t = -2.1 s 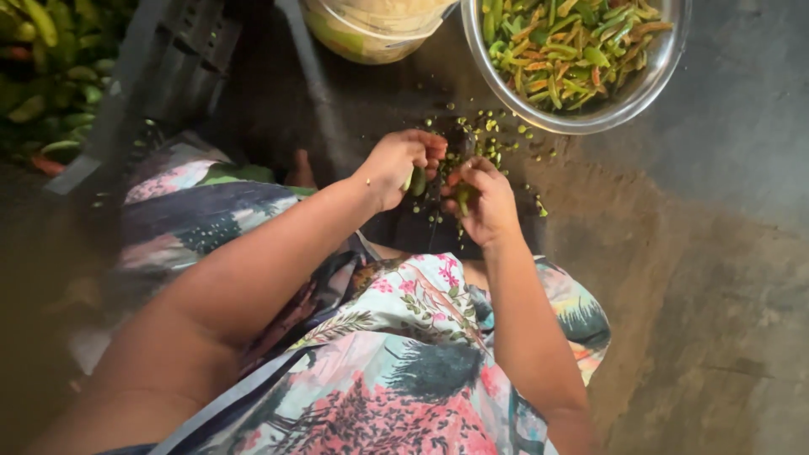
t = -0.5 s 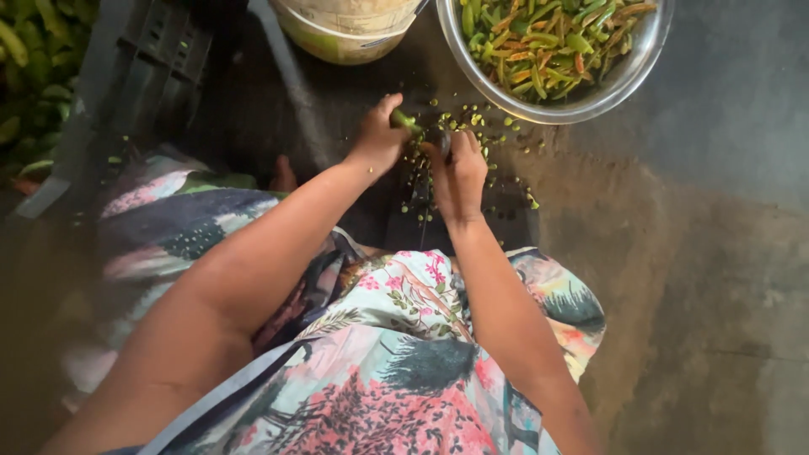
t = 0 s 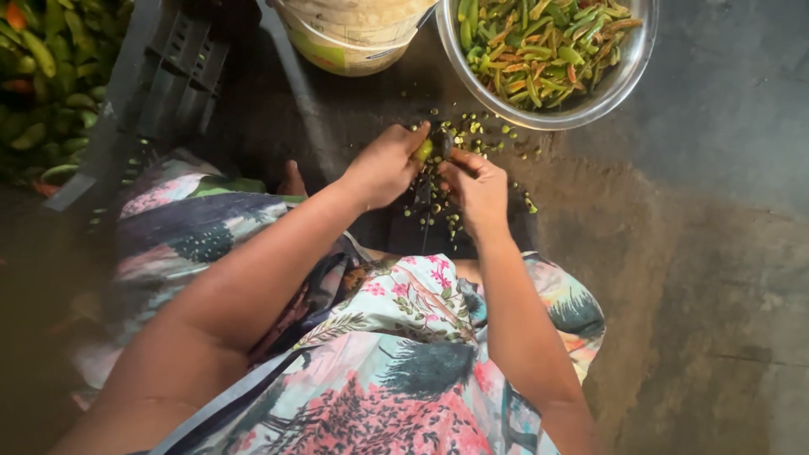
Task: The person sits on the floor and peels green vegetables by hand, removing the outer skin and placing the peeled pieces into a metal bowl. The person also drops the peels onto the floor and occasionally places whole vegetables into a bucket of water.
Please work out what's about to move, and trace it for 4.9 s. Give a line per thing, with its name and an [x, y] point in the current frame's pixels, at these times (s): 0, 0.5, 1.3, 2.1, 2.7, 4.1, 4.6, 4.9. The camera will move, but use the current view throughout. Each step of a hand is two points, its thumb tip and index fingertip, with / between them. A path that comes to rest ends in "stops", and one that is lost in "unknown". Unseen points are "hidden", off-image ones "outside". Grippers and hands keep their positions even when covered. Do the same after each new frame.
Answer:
green ivy gourd: [423, 149] [428, 147] [435, 144] [444, 147] [439, 143] [419, 90] [437, 156] [431, 152]
left hand: [417, 162]/[431, 129] [416, 161]/[428, 146] [430, 155]/[429, 142] [431, 151]/[438, 134] [436, 142]/[434, 135] [423, 86]/[424, 77] [427, 155]/[431, 145] [422, 159]/[423, 147]
right hand: [445, 168]/[446, 154] [441, 161]/[442, 158] [442, 158]/[444, 155] [454, 153]/[456, 156] [447, 148]/[446, 145] [468, 125]/[475, 119] [431, 170]/[443, 164] [437, 159]/[442, 157]

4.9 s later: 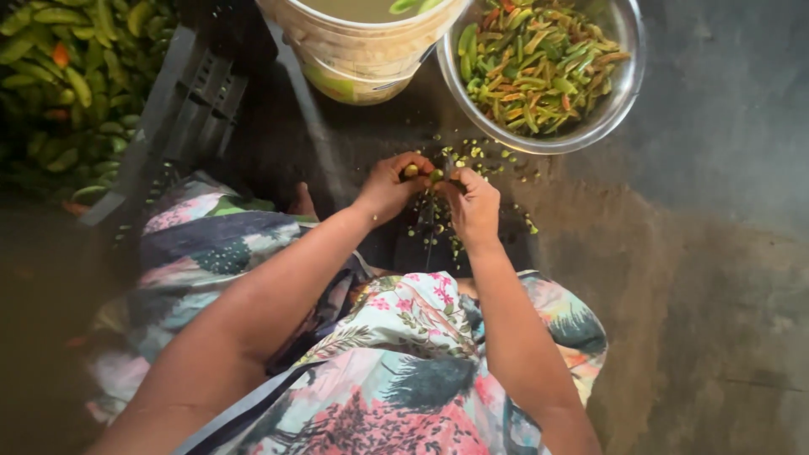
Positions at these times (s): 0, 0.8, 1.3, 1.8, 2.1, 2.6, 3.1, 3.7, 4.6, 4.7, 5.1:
green ivy gourd: [435, 177] [435, 169] [445, 152] [419, 144] [433, 173] [437, 178] [430, 170] [409, 135] [422, 138] [416, 159] [416, 168]
left hand: [427, 184]/[428, 172] [433, 168]/[432, 163] [439, 156]/[439, 146] [428, 151]/[425, 142] [432, 178]/[431, 168] [432, 174]/[430, 168] [431, 170]/[430, 164] [430, 134]/[429, 136] [434, 155]/[432, 147] [429, 168]/[429, 159] [417, 171]/[424, 174]
right hand: [440, 184]/[445, 182] [445, 177]/[445, 169] [453, 161]/[451, 152] [473, 163]/[476, 156] [442, 182]/[445, 170] [449, 183]/[448, 179] [442, 175]/[439, 171] [453, 162]/[452, 157] [491, 155]/[490, 148] [486, 163]/[477, 159] [448, 185]/[452, 180]

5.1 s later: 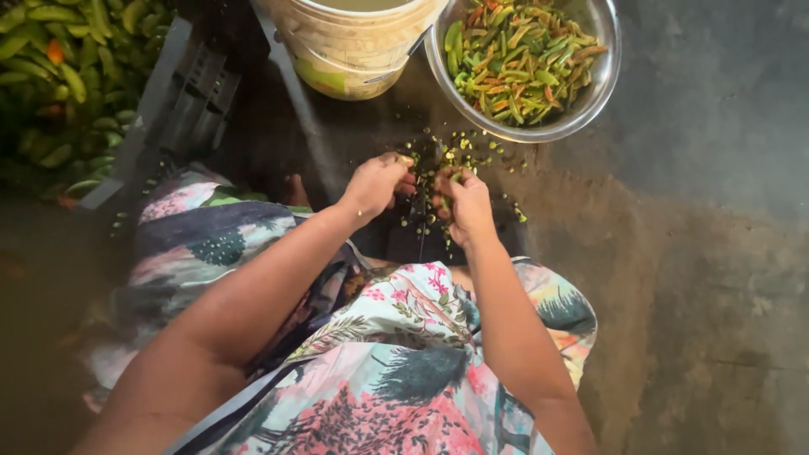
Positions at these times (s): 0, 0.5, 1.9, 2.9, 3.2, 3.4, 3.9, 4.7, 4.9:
green ivy gourd: [406, 162] [429, 171] [415, 133] hidden hidden hidden hidden hidden hidden
handful of ivy gourd slices: [451, 185] [449, 176] [468, 165] [549, 122] hidden hidden hidden hidden hidden
left hand: [407, 165]/[414, 168] [422, 181]/[425, 166] [420, 141]/[418, 132] [428, 179]/[430, 154] [423, 172]/[430, 164] [424, 165]/[428, 166] [418, 153]/[420, 152] [431, 164]/[437, 149] [422, 160]/[435, 158]
right hand: [437, 179]/[441, 174] [431, 180]/[436, 176] [470, 147]/[469, 145] [538, 129]/[546, 118] [452, 181]/[451, 167] [440, 173]/[442, 172] [432, 166]/[434, 155] [448, 167]/[449, 168] [447, 184]/[448, 184]

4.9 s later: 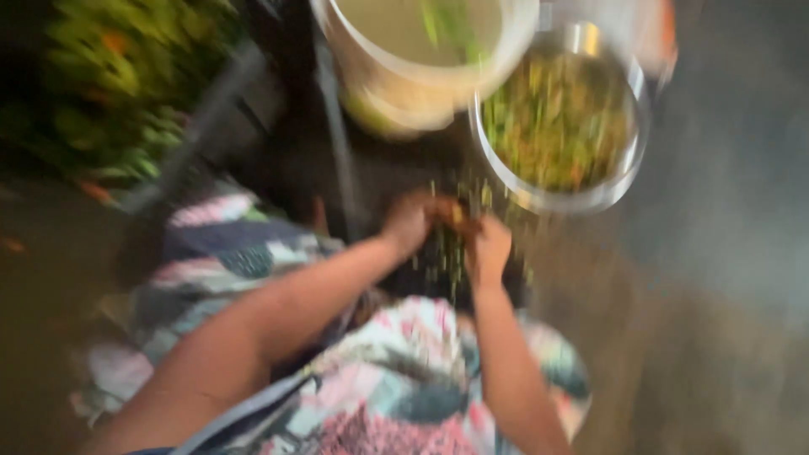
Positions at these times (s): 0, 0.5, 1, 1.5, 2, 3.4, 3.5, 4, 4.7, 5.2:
green ivy gourd with orange flesh: [454, 214] [451, 208] [446, 215] [443, 180] [450, 216] [446, 226] [434, 218] [446, 218] [455, 218] [442, 208]
left hand: [444, 204]/[457, 204] [448, 211]/[450, 202] [443, 204]/[448, 205] [443, 172]/[445, 168] [445, 218]/[444, 209] [440, 226]/[445, 222] [438, 213]/[443, 214] [436, 221]/[447, 207] [440, 217]/[442, 206] [441, 205]/[442, 203]
right hand: [462, 229]/[463, 229] [456, 218]/[457, 213] [452, 217]/[445, 213] [490, 196]/[487, 190] [450, 224]/[455, 216] [444, 232]/[446, 225] [448, 235]/[452, 221] [440, 234]/[445, 223] [456, 220]/[458, 215] [444, 214]/[449, 208]

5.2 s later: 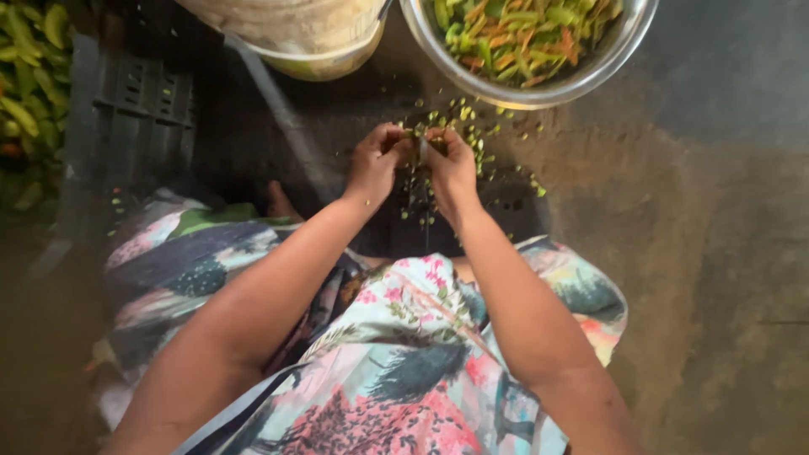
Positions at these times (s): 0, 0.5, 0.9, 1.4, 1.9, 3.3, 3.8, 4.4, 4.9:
green ivy gourd with orange flesh: [416, 139] [423, 177] hidden hidden hidden hidden hidden hidden hidden
handful of green ivy gourds: hidden hidden hidden hidden hidden hidden [422, 146] [397, 205] [415, 179]
left hand: [413, 136]/[413, 133] [403, 176]/[413, 171] [379, 150]/[372, 138] [409, 172]/[395, 156] [413, 177]/[399, 157] [419, 153]/[409, 140] [384, 121]/[441, 162] [403, 162]/[418, 167] [420, 177]/[431, 155]
right hand: [422, 144]/[425, 136] [424, 173]/[426, 160] [551, 25]/outside outside [442, 11]/[446, 13] outside [431, 168]/[427, 144] [434, 208]/[427, 193] [444, 178]/[445, 169]

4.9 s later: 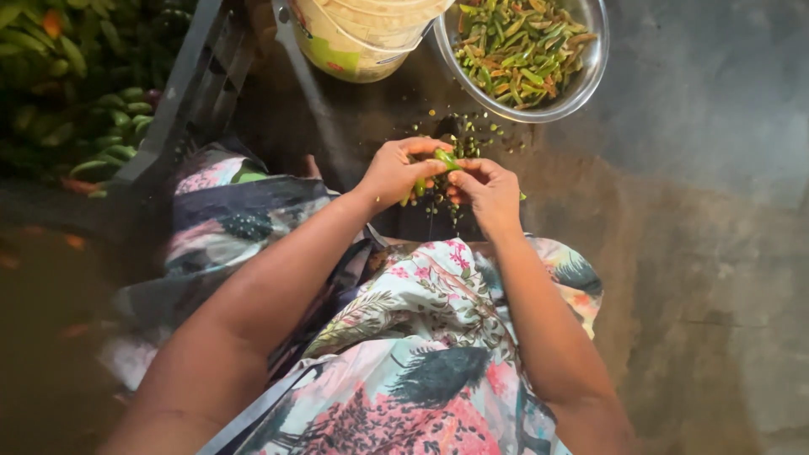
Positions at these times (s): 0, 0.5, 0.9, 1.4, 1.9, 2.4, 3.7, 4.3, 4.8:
handful of green ivy gourds: [432, 171] [431, 150] [435, 148] [424, 142] [411, 149] [417, 136] [425, 147] [419, 144] [441, 152]
left hand: [441, 166]/[449, 151] [429, 158]/[431, 138] [420, 151]/[438, 137] [409, 148]/[420, 137] [421, 131]/[423, 125] [428, 135]/[430, 126] [435, 151]/[425, 145] [428, 155]/[415, 147] [435, 157]/[436, 143]
right hand: [456, 173]/[455, 166] [445, 162]/[453, 152] [441, 157]/[447, 150] [437, 153]/[450, 150] [446, 160]/[455, 150] [444, 147]/[451, 146] [449, 171]/[453, 157] [436, 182]/[444, 182] [442, 166]/[446, 152]

